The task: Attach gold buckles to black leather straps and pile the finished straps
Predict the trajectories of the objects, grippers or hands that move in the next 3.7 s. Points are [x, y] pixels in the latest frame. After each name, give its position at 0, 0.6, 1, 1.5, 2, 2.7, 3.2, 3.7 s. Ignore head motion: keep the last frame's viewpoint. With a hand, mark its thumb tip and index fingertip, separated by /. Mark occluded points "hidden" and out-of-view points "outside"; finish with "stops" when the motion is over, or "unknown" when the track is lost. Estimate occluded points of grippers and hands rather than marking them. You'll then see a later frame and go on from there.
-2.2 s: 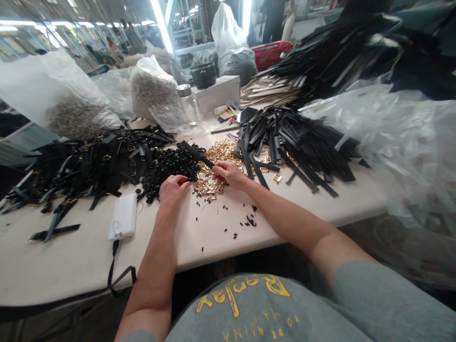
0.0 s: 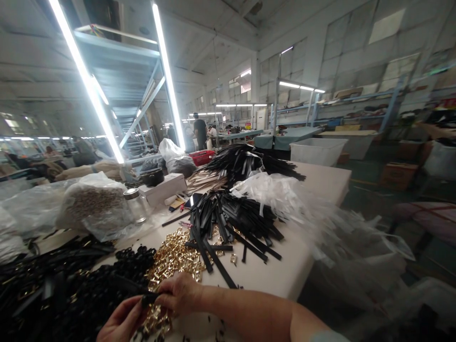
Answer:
black leather strap with gold buckle: [137, 289] [139, 291] [140, 293] [137, 290] [140, 289] [131, 299] [127, 296] hidden
right hand: [155, 306]/[153, 306] [157, 301]/[158, 299] [158, 307]/[161, 305] [162, 304]/[155, 309] [156, 295]/[158, 301] [157, 294]/[159, 300] [153, 302]/[154, 305] [161, 271]/[164, 274]

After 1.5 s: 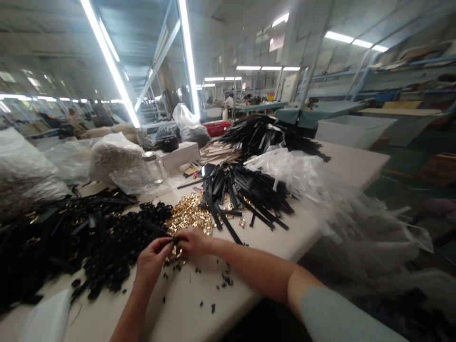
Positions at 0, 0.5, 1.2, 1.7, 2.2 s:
left hand: [176, 244]/[173, 241] [166, 236]/[163, 240] [171, 237]/[166, 238] [171, 240]/[167, 243] [124, 237]/[117, 246]
right hand: [180, 246]/[175, 249] [176, 239]/[178, 243] [177, 238]/[178, 243] [174, 243]/[175, 246] [180, 222]/[182, 226]

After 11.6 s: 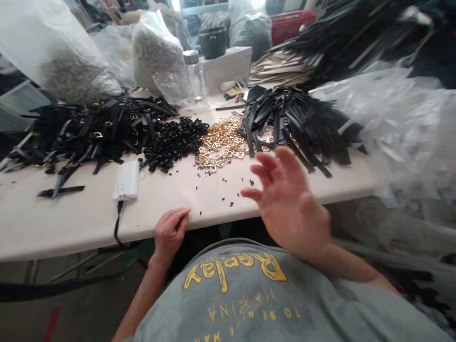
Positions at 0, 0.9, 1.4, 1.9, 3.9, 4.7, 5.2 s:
black leather strap: hidden [264, 155] [264, 155] [264, 155] [264, 155] [259, 150] [211, 145]
left hand: [187, 216]/[191, 212] [188, 216]/[191, 212] [188, 217]/[191, 212] [188, 217]/[190, 211] [176, 156]/[182, 150] [207, 146]/[210, 147] [187, 137]/[192, 143]
right hand: [280, 175]/[260, 154] [250, 193]/[246, 172] [242, 198]/[243, 174] [242, 199]/[241, 175] [232, 102]/[232, 51] [256, 145]/[256, 140] [224, 146]/[233, 158]

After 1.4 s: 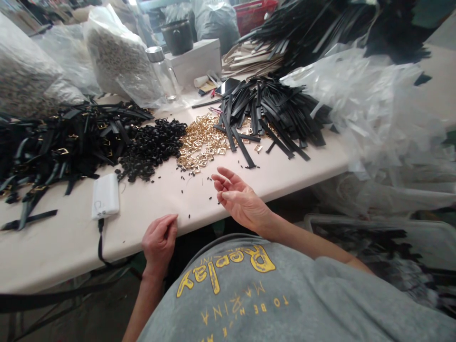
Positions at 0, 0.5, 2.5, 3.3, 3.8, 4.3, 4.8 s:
black leather strap: [242, 147] [242, 147] [242, 147] [239, 144] [187, 146] [192, 151] [197, 154]
left hand: [174, 224]/[177, 218] [174, 223]/[176, 217] [138, 165]/[143, 157] [183, 147]/[186, 147] [159, 141]/[167, 146] [169, 147]/[168, 150] [184, 151]/[183, 152]
right hand: [221, 196]/[221, 171] [221, 197]/[218, 172] [177, 98]/[167, 40] [235, 139]/[234, 134] [200, 145]/[212, 155] [205, 152]/[211, 160] [193, 157]/[189, 152]

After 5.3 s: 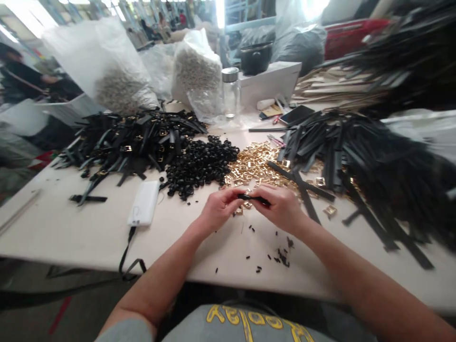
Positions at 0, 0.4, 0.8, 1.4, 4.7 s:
black leather strap: [254, 199] [250, 201] [250, 197] [246, 198] [253, 180]
left hand: [243, 202]/[246, 194] [240, 202]/[244, 200] [183, 183]/[184, 185] [190, 189]/[190, 192] [223, 174]/[217, 168]
right hand: [251, 197]/[248, 198] [243, 201]/[243, 199] [249, 197]/[254, 200] [247, 199]/[249, 202] [262, 187]/[263, 187]

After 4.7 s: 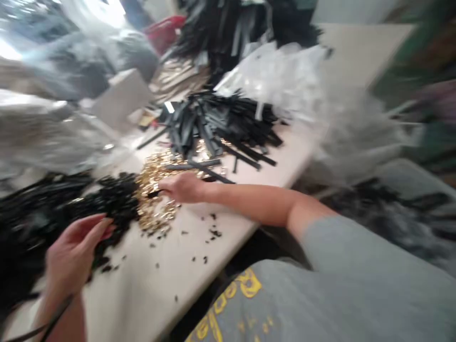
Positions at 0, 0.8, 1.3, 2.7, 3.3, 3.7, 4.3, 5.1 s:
black leather strap: [157, 193] [161, 187] [161, 188] [158, 206] [156, 212] [152, 216] [154, 211] [154, 210]
small gold buckle: hidden hidden hidden [131, 221] [131, 215] [135, 218] [141, 217] [139, 216]
left hand: [116, 214]/[111, 211] [137, 216]/[138, 215] [120, 223]/[121, 216] [127, 219]/[132, 221] [122, 214]/[125, 217] [134, 216]/[138, 216] [137, 215]/[145, 207] [137, 219]/[135, 214]
right hand: [165, 193]/[169, 191] [162, 188]/[169, 189] [162, 188]/[169, 190] [158, 209]/[164, 209] [158, 214]/[164, 216] [154, 217]/[164, 220] [158, 210]/[166, 214] [154, 211]/[164, 213]

